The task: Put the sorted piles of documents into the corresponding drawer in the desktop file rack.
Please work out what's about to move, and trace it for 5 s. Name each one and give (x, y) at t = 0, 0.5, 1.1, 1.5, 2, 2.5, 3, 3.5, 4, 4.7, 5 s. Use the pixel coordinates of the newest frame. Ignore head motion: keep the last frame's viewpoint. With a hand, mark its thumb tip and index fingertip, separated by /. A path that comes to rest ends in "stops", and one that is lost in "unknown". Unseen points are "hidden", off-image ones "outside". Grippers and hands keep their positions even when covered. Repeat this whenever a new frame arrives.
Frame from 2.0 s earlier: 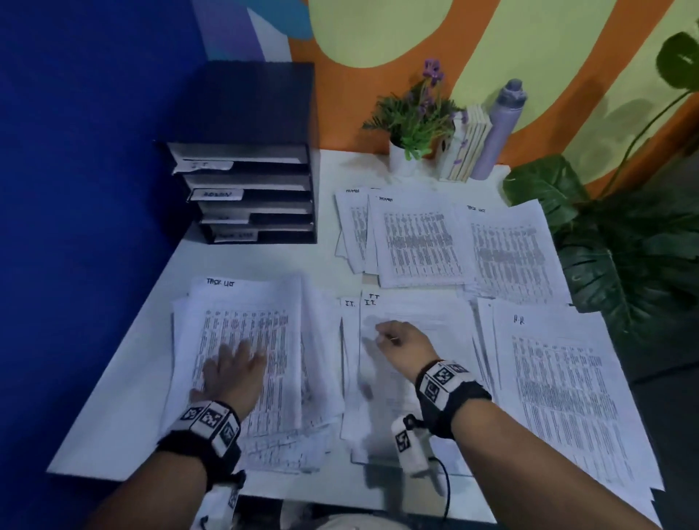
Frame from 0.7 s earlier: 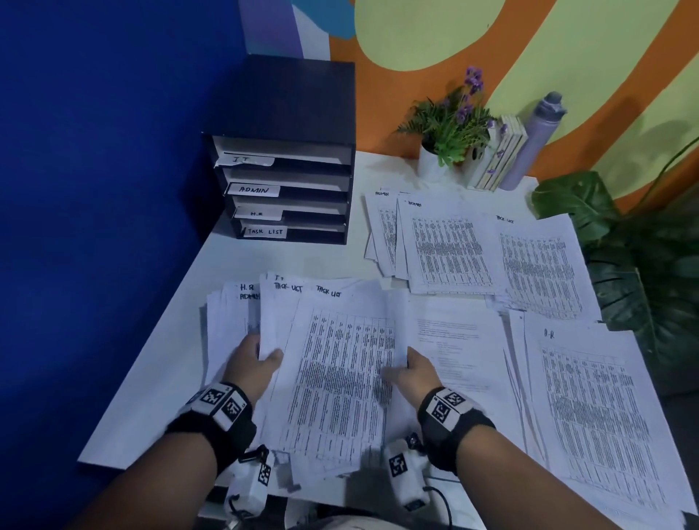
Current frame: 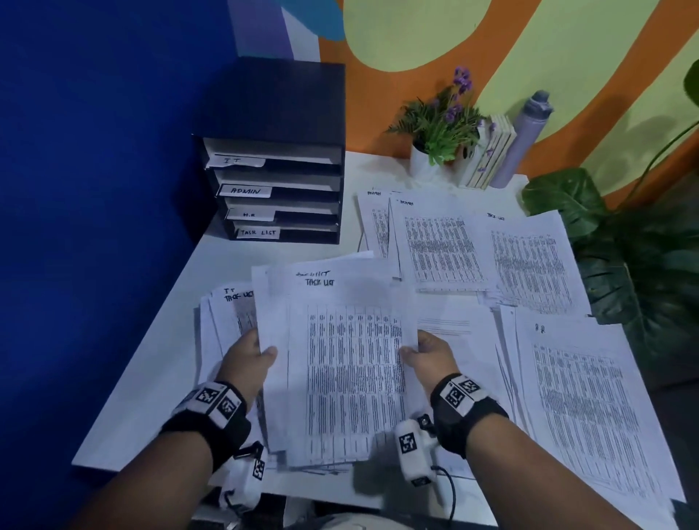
Task List sheets: (343, 364) (342, 368) (334, 398) (316, 385) (319, 355) (341, 294) (528, 245) (530, 263) stops
I.T. text sheets: hidden hidden hidden hidden hidden (273, 339) (273, 339) (273, 339) (273, 339) (273, 339) (306, 353)
Admin table sheets: (440, 244) (440, 244) (440, 244) (440, 244) (440, 244) (440, 244) (440, 244) (440, 244) (436, 225) (412, 240) (412, 240)
left hand: (272, 348)/(277, 335) (270, 346)/(272, 335) (247, 380)/(210, 358) (203, 356)/(207, 350) (272, 349)/(261, 331) (306, 307)/(297, 289) (297, 341)/(271, 313) (298, 355)/(259, 329) (300, 353)/(262, 329) (283, 368)/(244, 337) (280, 366)/(259, 335)
right hand: (400, 352)/(401, 336) (400, 353)/(396, 333) (384, 364)/(374, 353) (358, 344)/(355, 338) (364, 323)/(377, 299) (411, 319)/(409, 313) (581, 294)/(592, 286) (493, 278)/(487, 263) (457, 271)/(441, 246) (346, 311)/(352, 300) (358, 352)/(356, 340)

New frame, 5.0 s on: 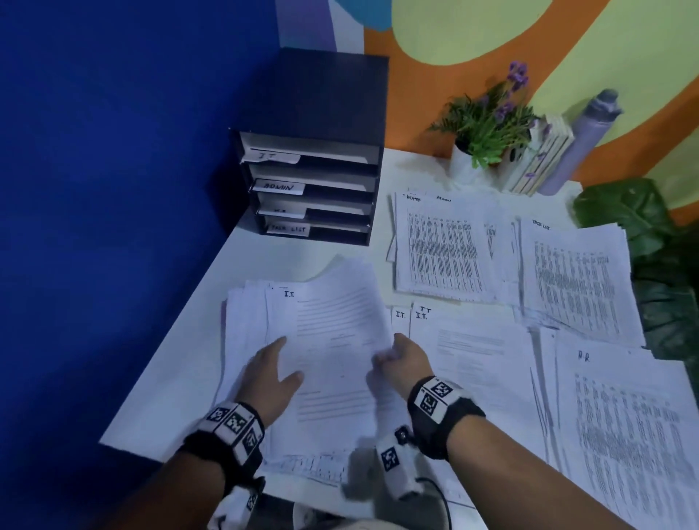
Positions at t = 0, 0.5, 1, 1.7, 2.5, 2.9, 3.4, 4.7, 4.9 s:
I.T. text sheets: (328, 361) (329, 370) (354, 395) (347, 391) (375, 381) (456, 400) (493, 385) stops
H.R. table sheet: hidden hidden (312, 287) (301, 281) (292, 359) (308, 339) (361, 350) (600, 418) (618, 432)
Admin table sheets: hidden hidden (254, 336) (251, 334) (255, 316) (236, 295) (280, 298) (433, 347) (446, 346)
left hand: (300, 370)/(281, 335) (276, 365)/(271, 341) (267, 367)/(258, 350) (269, 366)/(258, 341) (274, 354)/(265, 333) (257, 337)/(247, 324) (281, 331)/(282, 313) (393, 315)/(394, 303) (407, 314)/(409, 301)
right hand: (381, 363)/(379, 350) (377, 354)/(386, 358) (408, 372)/(405, 362) (408, 373)/(416, 370) (438, 364)/(451, 343) (504, 384)/(530, 336) (421, 339)/(431, 351) (677, 407)/(651, 387) (634, 382)/(633, 352)

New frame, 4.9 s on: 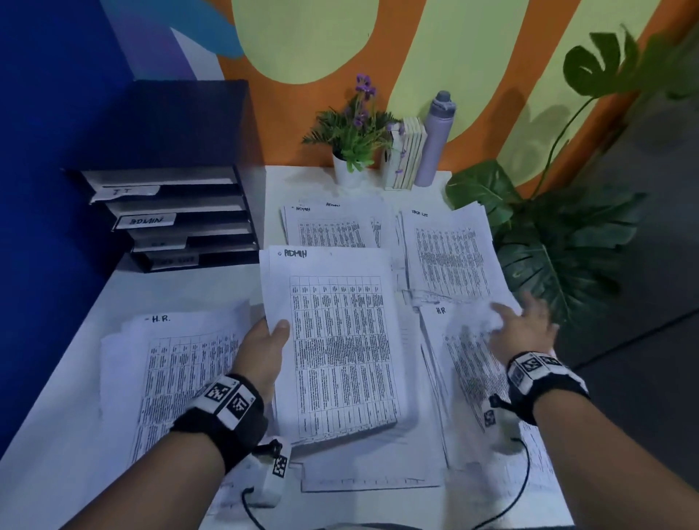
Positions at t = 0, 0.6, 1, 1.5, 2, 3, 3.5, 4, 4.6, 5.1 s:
Admin table sheets: (333, 342) (342, 254) (342, 245) stops
H.R. table sheet: (175, 382) (175, 382) (175, 382) (195, 401) (209, 404) (220, 427) (186, 450) (170, 426) (173, 419) (163, 396)
Task List sheets: hidden hidden hidden hidden (184, 386) (161, 412) (146, 423) (140, 409) (149, 405) (159, 388)
left hand: (283, 320)/(288, 307) (226, 340)/(209, 323) (179, 409)/(143, 385) (211, 430)/(169, 381) (173, 406)/(169, 387) (146, 435)/(111, 408) (117, 423)/(122, 405) (109, 405)/(108, 396) (139, 409)/(126, 395) (166, 414)/(150, 388)
right hand: (494, 333)/(491, 307) (387, 272)/(396, 239) (372, 279)/(370, 242) (252, 375)/(266, 369) (297, 371)/(305, 368) (314, 384)/(312, 362) (285, 387)/(284, 375) (280, 375)/(285, 362) (296, 375)/(295, 360) (288, 365)/(286, 353)

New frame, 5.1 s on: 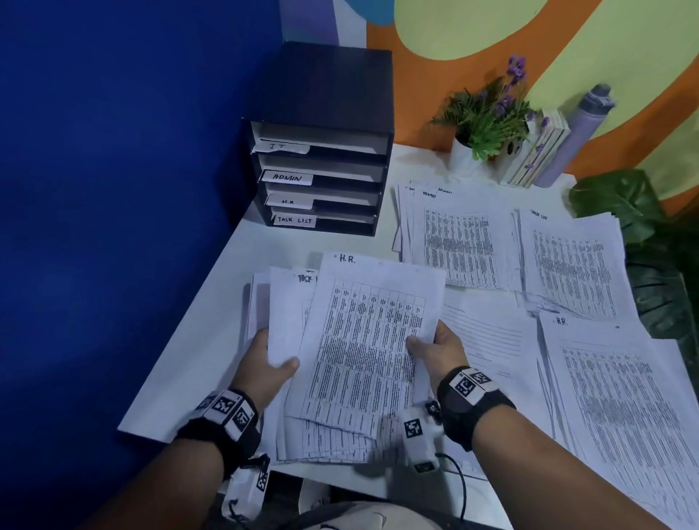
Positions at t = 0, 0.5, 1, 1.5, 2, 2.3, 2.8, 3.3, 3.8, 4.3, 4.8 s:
H.R. table sheet: (366, 342) (368, 317) (439, 298) (577, 353) (632, 395) stops
Task List sheets: (291, 333) (291, 295) (353, 301) (415, 310) (463, 332) (475, 329) (474, 327) (440, 257) (573, 253) (575, 270) (575, 270)
Admin table sheets: hidden hidden (296, 332) (296, 332) (296, 332) (296, 332) (296, 332) (296, 332) (296, 332) (296, 332) (347, 366)
left hand: (297, 358)/(281, 331) (291, 324)/(280, 300) (348, 306)/(337, 284) (378, 304)/(370, 285) (429, 307)/(413, 289) (413, 297)/(412, 287) (422, 291)/(422, 289) (419, 252)/(415, 237) (397, 306)/(391, 284) (329, 343)/(297, 319) (347, 377)/(310, 332)
right hand: (409, 340)/(410, 328) (424, 332)/(431, 312) (500, 348)/(483, 324) (668, 404)/(643, 383) (532, 318)/(533, 312) (541, 323)/(544, 329) (533, 330)/(541, 327) (517, 312)/(526, 296) (612, 299)/(621, 300) (526, 290)/(518, 278) (382, 345)/(383, 343)

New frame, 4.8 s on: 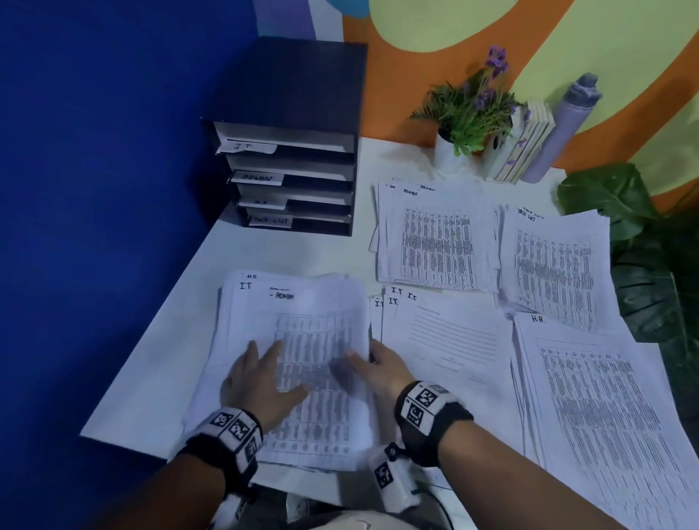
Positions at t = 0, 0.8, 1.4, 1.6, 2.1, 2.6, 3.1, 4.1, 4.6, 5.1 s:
Admin table sheets: (311, 372) (334, 368) (345, 342) (344, 330) (402, 264) (453, 218) (436, 231) stops
I.T. faintly printed sheets: hidden hidden hidden (308, 362) (308, 362) (308, 362) (308, 362) (317, 367) (314, 386) (317, 380)
left hand: (310, 383)/(277, 336) (262, 351)/(252, 360) (268, 351)/(268, 332) (278, 333)/(278, 316) (266, 316)/(259, 293) (277, 368)/(231, 327) (257, 354)/(240, 340) (245, 340)/(243, 316) (255, 346)/(245, 348) (279, 335)/(275, 306)
right hand: (346, 351)/(349, 348) (378, 353)/(386, 349) (388, 348)/(391, 337) (385, 341)/(389, 326) (455, 316)/(448, 311) (494, 260)/(492, 251) (394, 284)/(393, 278) (393, 353)/(396, 353) (390, 355)/(395, 353) (379, 329)/(402, 313)

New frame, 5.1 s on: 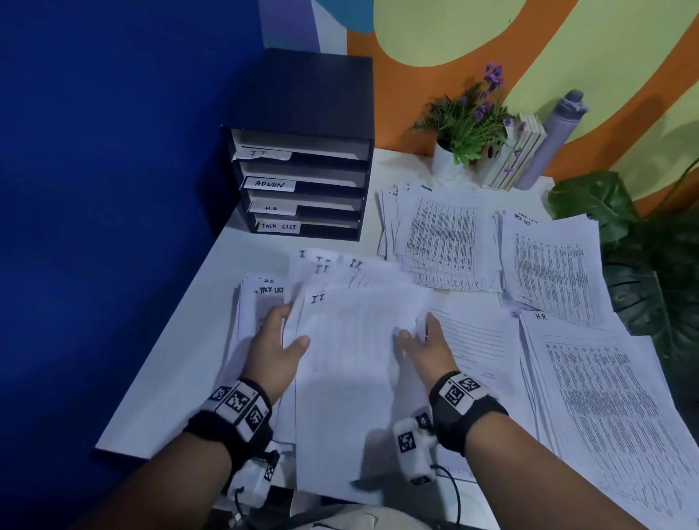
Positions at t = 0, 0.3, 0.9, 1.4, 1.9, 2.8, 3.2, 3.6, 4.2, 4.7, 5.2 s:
I.T. faintly printed sheets: (352, 377) (406, 360) (480, 350) stops
Task List single sheet: hidden (296, 364) (333, 374) (337, 348) (361, 358) (363, 359) (359, 359) (366, 364) (388, 316) (423, 317) (558, 256)
H.R. table sheets: hidden hidden hidden hidden (279, 349) (284, 344) (286, 349) (290, 348) (309, 278) (349, 274) (431, 287)
left hand: (304, 336)/(300, 308) (309, 330)/(301, 302) (314, 394)/(307, 348) (286, 356)/(281, 337) (272, 357)/(266, 342) (279, 354)/(264, 308) (290, 348)/(282, 344) (293, 361)/(266, 370) (318, 315)/(314, 302) (346, 307)/(345, 291) (387, 295)/(384, 278)
right hand: (398, 328)/(417, 313) (466, 329)/(478, 313) (369, 346)/(383, 347) (384, 344)/(388, 353) (399, 346)/(409, 345) (405, 362)/(415, 361) (404, 359)/(405, 355) (412, 367)/(415, 363) (441, 327)/(454, 316) (482, 347)/(462, 337) (597, 299)/(588, 282)

